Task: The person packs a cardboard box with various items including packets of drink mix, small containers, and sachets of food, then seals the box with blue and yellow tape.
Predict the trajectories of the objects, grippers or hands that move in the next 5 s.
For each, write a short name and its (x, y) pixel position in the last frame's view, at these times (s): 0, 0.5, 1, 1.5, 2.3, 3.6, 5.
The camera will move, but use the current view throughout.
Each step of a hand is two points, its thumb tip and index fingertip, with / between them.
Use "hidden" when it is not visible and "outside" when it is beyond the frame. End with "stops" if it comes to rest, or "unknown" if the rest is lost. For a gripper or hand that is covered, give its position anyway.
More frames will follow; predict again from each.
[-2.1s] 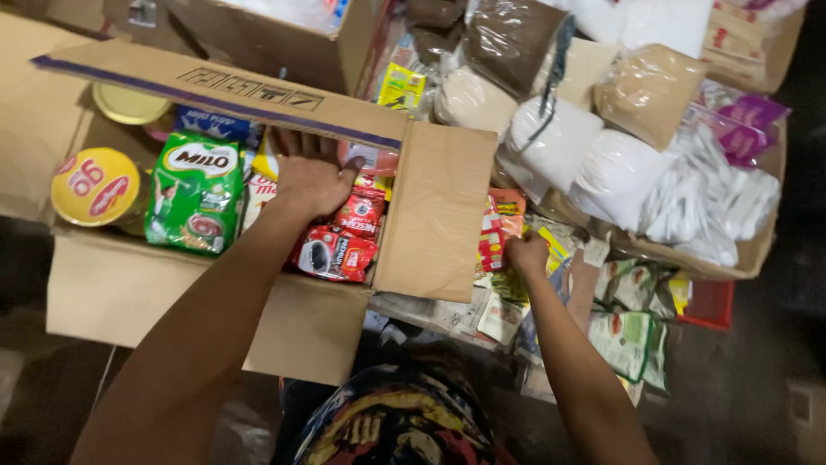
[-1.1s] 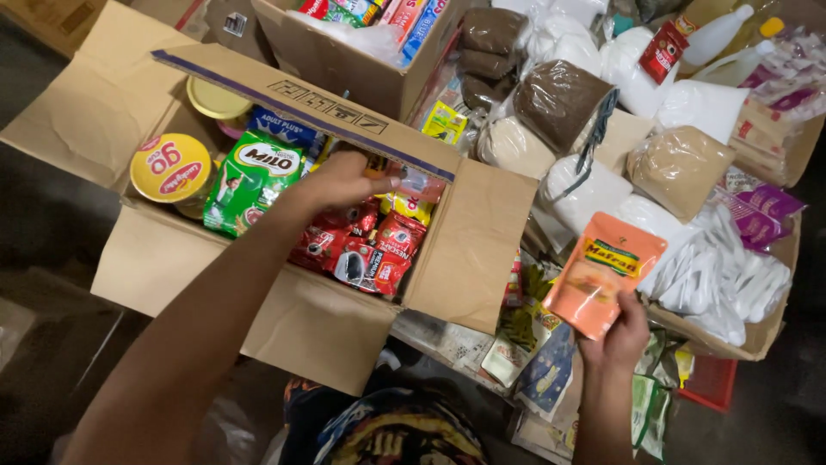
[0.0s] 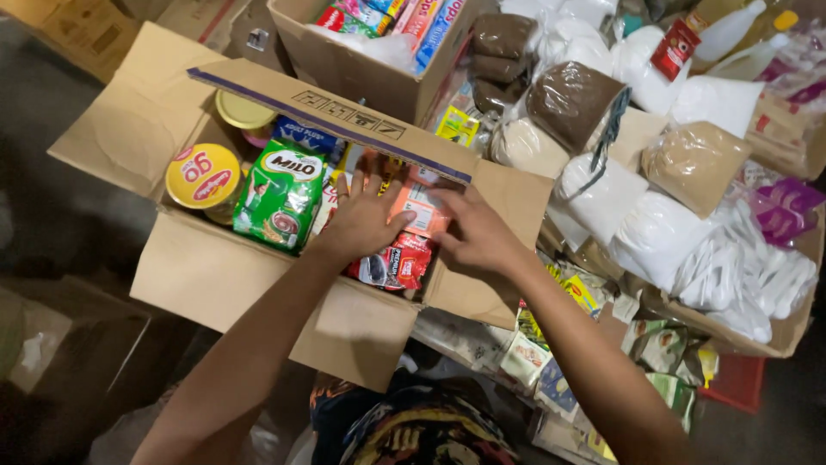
orange Mafran pouch: hidden hidden hidden hidden hidden (542, 295) (413, 251)
yellow Magic Sarap sachet strip: hidden hidden (509, 304) (509, 304) (499, 274) hidden hidden
open cardboard box with blue tape strip: (310, 207) (310, 207) (310, 207) (310, 207) (319, 202) (326, 201) (326, 201)
left hand: (412, 216)/(396, 180) (419, 226)/(403, 185) (467, 260)/(450, 204) (485, 284)/(469, 211) (452, 286)/(436, 228) (448, 317)/(459, 262) (346, 235)/(362, 226)
right hand: (439, 241)/(433, 199) (563, 277)/(566, 268) (546, 335)/(546, 331) (495, 321)/(511, 309) (497, 301)/(484, 309) (552, 315)/(556, 321) (452, 286)/(442, 246)

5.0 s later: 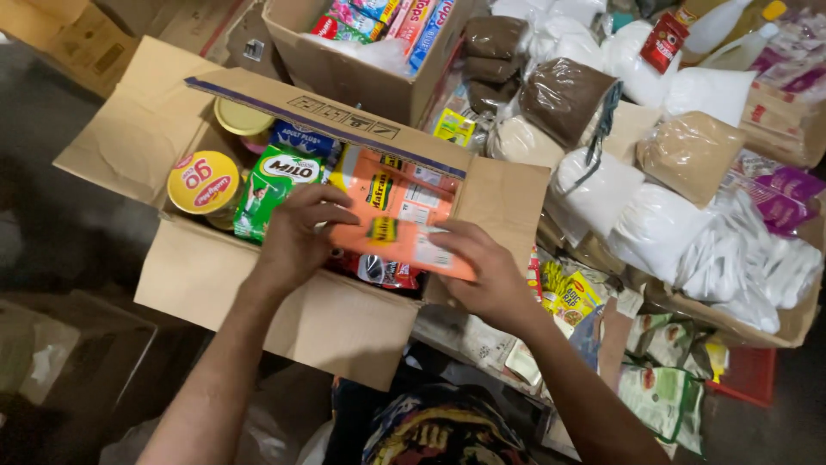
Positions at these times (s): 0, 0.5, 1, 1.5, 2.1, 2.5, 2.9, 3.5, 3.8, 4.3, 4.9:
yellow Magic Sarap sachet strip: hidden hidden hidden hidden hidden hidden hidden hidden (512, 318) (544, 279) (541, 269)
left hand: (338, 231)/(353, 221) (365, 244)/(382, 217) (402, 243)/(393, 201) (406, 255)/(399, 208) (420, 271)/(412, 220) (416, 272)/(395, 220) (418, 270)/(402, 222) (417, 276)/(403, 225) (412, 271)/(401, 229) (410, 262)/(401, 228) (408, 263)/(400, 229)
right hand: (445, 277)/(432, 237) (405, 303)/(416, 235) (403, 273)/(413, 229) (487, 272)/(490, 246) (545, 322)/(544, 319) (517, 288)/(541, 283) (513, 306)/(526, 291) (490, 311)/(501, 316) (501, 334)/(508, 329) (547, 308)/(554, 297) (505, 330)/(515, 331)

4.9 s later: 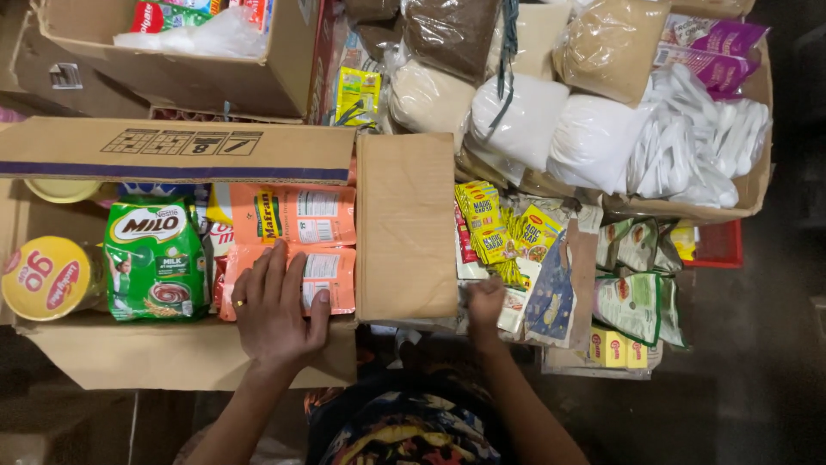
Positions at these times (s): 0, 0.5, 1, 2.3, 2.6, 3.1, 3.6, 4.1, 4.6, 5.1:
cream Mafran pouch: (512, 310) (512, 310) (512, 310) (502, 297) (508, 292) (511, 324) (527, 276) (224, 273) (191, 243) (206, 226)
left hand: (321, 290)/(299, 255) (326, 290)/(302, 253) (325, 289)/(303, 254) (321, 282)/(300, 249) (323, 285)/(293, 247) (320, 289)/(284, 249) (287, 298)/(288, 280) (236, 289)/(258, 259) (178, 271)/(158, 222) (237, 275)/(213, 214)
right hand: (470, 286)/(481, 282) (462, 268)/(464, 277) (460, 250)/(460, 257) (500, 292)/(530, 296) (487, 314)/(497, 304) (518, 337)/(524, 314) (516, 371)/(537, 333) (231, 382)/(214, 348) (202, 311)/(236, 256) (213, 345)/(236, 284)

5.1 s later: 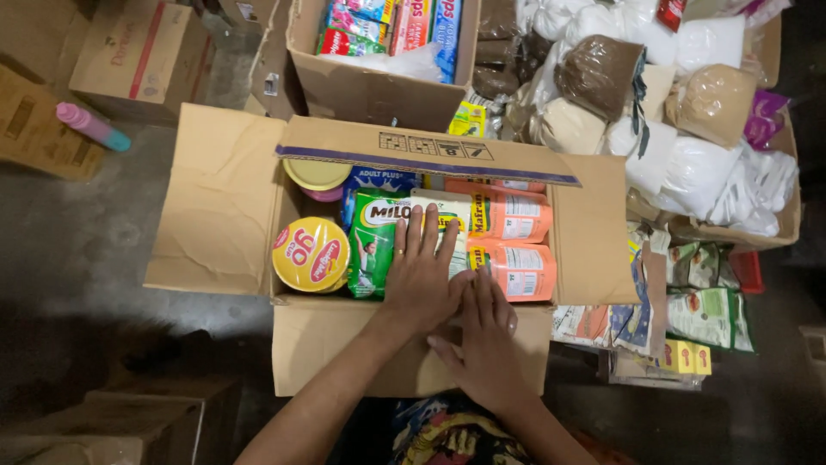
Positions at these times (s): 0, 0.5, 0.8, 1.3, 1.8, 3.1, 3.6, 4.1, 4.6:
cream Mafran pouch: (441, 230) (457, 253) stops
cream Mafran pouch: hidden hidden hidden hidden hidden hidden (601, 289) (744, 249) (686, 238)
open cardboard box with blue tape strip: (413, 239) (413, 239) (413, 239) (447, 256) (439, 252) (431, 244) stops
left hand: (471, 273)/(451, 220) (469, 279)/(450, 223) (513, 302)/(498, 239) (592, 303)/(573, 259) (576, 296)/(567, 275) (662, 375)/(652, 349) (619, 271)/(578, 264) (738, 213)/(727, 206) (652, 223)/(638, 210)
right hand: (437, 336)/(471, 280) (583, 338)/(586, 325) (605, 325)/(606, 309) (584, 332)/(580, 295) (515, 305)/(512, 309) (561, 295)/(565, 306) (617, 311)/(615, 315) (780, 309)/(770, 281) (722, 252)/(704, 228)

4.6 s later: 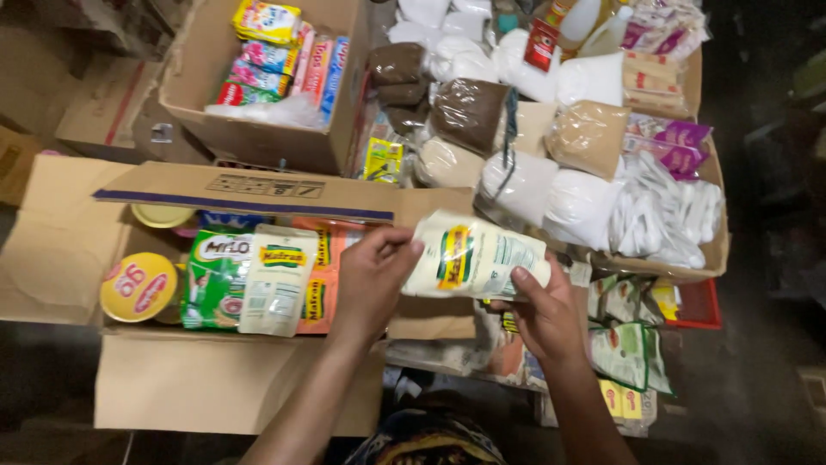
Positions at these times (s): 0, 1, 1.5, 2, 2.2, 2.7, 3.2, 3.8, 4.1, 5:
cream Mafran pouch: (475, 258) (312, 323) (297, 327) (371, 344) (337, 350) (313, 313) (312, 211) (285, 200) (289, 197) (290, 225)
left hand: (416, 244)/(418, 232) (282, 304)/(300, 298) (303, 333)/(315, 361) (324, 387)/(353, 356) (301, 401)/(327, 347) (271, 364)/(285, 316) (285, 248)/(290, 222) (307, 278)/(276, 221) (310, 284)/(278, 224) (330, 259)/(313, 203)
right hand: (519, 272)/(515, 249) (325, 303)/(327, 265) (302, 296)/(319, 259) (388, 311)/(352, 282) (367, 290)/(350, 272) (330, 294)/(341, 266) (310, 201)/(326, 172) (276, 218)/(275, 196) (272, 228)/(278, 208) (452, 328)/(452, 318)

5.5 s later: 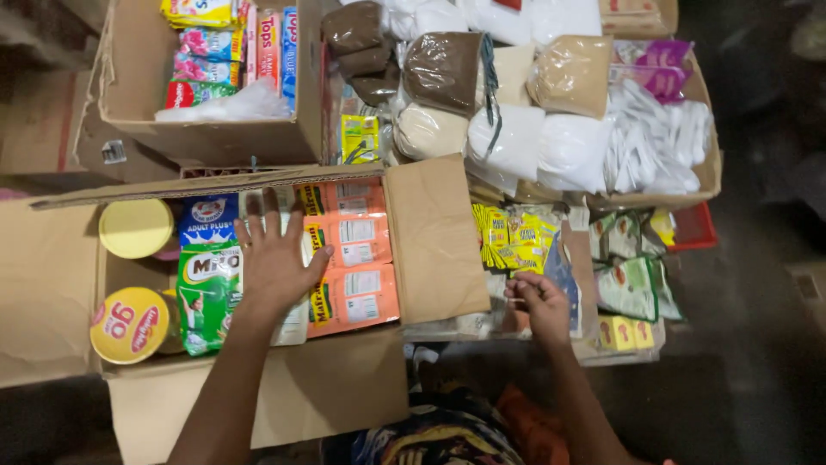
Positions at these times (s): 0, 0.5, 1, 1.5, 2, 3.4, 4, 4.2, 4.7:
red sachet bundle: hidden hidden hidden hidden hidden (486, 323) (563, 326) (499, 308) (484, 305)
left hand: (330, 253)/(296, 213) (410, 314)/(372, 272) (400, 314)/(366, 279) (335, 286)/(280, 260) (341, 282)/(298, 252) (334, 293)/(300, 269) (254, 263)/(210, 233) (208, 239)/(183, 213) (242, 240)/(218, 206)
right hand: (524, 282)/(517, 276) (481, 253)/(468, 248) (465, 265)/(451, 259) (510, 285)/(506, 281) (500, 262)/(513, 244) (488, 307)/(482, 296) (576, 349)/(573, 319) (514, 341)/(519, 294) (502, 317)/(501, 278)

